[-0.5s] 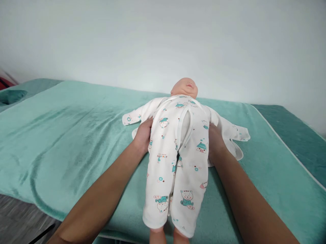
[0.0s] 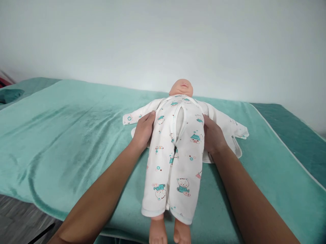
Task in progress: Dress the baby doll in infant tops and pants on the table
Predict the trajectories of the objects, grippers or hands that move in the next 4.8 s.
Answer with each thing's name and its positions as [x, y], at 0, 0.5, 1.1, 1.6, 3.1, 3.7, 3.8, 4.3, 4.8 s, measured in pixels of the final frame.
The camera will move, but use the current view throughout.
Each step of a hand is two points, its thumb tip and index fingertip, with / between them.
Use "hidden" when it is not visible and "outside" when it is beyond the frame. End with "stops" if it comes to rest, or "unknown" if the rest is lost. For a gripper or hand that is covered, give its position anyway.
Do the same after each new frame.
white printed infant pants: [175, 155] [174, 154] [172, 156] [171, 180] [185, 237] [185, 235] [187, 240] hidden hidden
left hand: [156, 111]/[158, 121] [157, 113]/[159, 120] [156, 123]/[156, 116] [149, 205]/[149, 190] [176, 213]/[177, 205] [176, 236]/outside outside [168, 239]/outside [154, 224]/[156, 236]
right hand: [200, 113]/[193, 113] [200, 117]/[196, 118] [201, 127]/[202, 118] [177, 229]/[165, 211] [203, 230]/[198, 233] outside outside outside [203, 215]/[200, 223]

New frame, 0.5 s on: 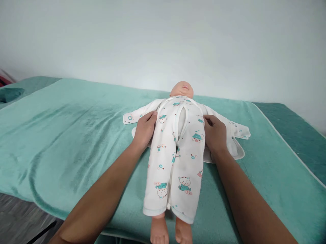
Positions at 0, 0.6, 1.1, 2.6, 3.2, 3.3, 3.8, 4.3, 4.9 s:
white printed infant pants: [176, 155] [174, 157] [173, 186] hidden hidden hidden hidden hidden [178, 175]
left hand: [158, 113]/[160, 119] [157, 122]/[157, 115] [150, 205]/[150, 190] [178, 214]/[179, 206] [178, 238]/outside outside [169, 241]/outside [155, 225]/[157, 237] [157, 143]/[162, 141]
right hand: [201, 116]/[198, 117] [203, 127]/[204, 118] [179, 230]/[166, 211] [205, 231]/[199, 235] outside outside outside [204, 216]/[201, 224] [198, 158]/[193, 152]

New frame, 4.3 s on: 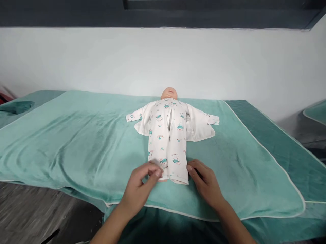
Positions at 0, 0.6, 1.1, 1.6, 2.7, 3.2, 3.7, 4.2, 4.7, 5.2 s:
white printed infant top: [194, 121] [194, 121] [194, 121] [194, 121] [195, 121] [182, 114] [179, 115] [165, 112] [170, 115] [173, 122]
left hand: [158, 168]/[160, 176] [154, 132]/[158, 131] [162, 131]/[164, 125] unknown
right hand: [188, 166]/[187, 173] [184, 139]/[181, 136] [183, 141]/[177, 142] [179, 142]/[176, 143] [207, 128]/[212, 132] [180, 132]/[179, 128] [186, 129]/[188, 135] [165, 99]/[169, 100] [175, 97]/[175, 95] [175, 102]/[178, 105]

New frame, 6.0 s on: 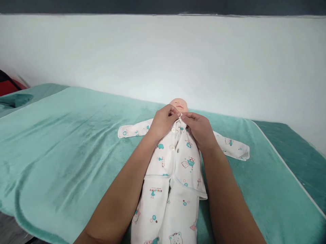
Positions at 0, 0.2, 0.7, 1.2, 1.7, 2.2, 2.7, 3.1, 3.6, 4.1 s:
left hand: [179, 114]/[178, 115] [180, 113]/[179, 113] [178, 119]/[176, 111] [174, 121]/[174, 122] [175, 136]/[173, 134] [180, 130]/[176, 131] [179, 132]/[175, 131] [181, 135]/[174, 133] [178, 135]/[174, 132] [174, 135]/[171, 131]
right hand: [180, 116]/[180, 117] [178, 119]/[179, 118] [176, 123]/[177, 114] [175, 139]/[180, 128] [181, 135]/[183, 140] [180, 131]/[181, 134] [178, 134]/[179, 132] [174, 139]/[176, 135] [174, 141]/[175, 134] [172, 140]/[175, 131]

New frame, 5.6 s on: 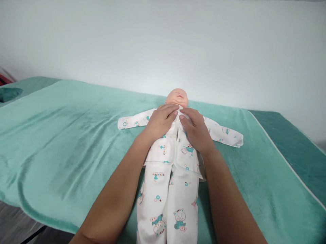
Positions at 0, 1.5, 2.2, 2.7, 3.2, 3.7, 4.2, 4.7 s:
left hand: [175, 112]/[182, 108] [178, 131]/[175, 133] [175, 137]/[172, 137] [176, 136]/[171, 136] [179, 136]/[175, 135] [179, 136]/[174, 133] [181, 138]/[174, 131] [179, 138]/[173, 132]
right hand: [182, 116]/[178, 111] [182, 134]/[190, 146] [176, 142]/[179, 146] [180, 138]/[186, 145] [178, 133]/[183, 142] [180, 129]/[183, 140] [178, 134]/[180, 134] [177, 132]/[178, 134]

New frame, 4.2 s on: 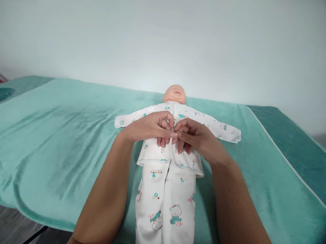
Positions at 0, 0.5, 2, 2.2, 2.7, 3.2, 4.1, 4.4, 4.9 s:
left hand: [178, 134]/[171, 128] [176, 135]/[170, 129] [169, 139]/[171, 134] [169, 139]/[170, 133] [165, 138]/[169, 132] [169, 137]/[169, 132] [172, 110]/[178, 103] [170, 110]/[175, 103] [125, 124]/[124, 113]
right hand: [175, 131]/[177, 131] [174, 129]/[175, 131] [174, 134]/[175, 134] [174, 132]/[175, 133] [174, 131]/[174, 134] [175, 131]/[176, 132] [179, 113]/[175, 106] [180, 110]/[176, 105] [216, 131]/[219, 123]

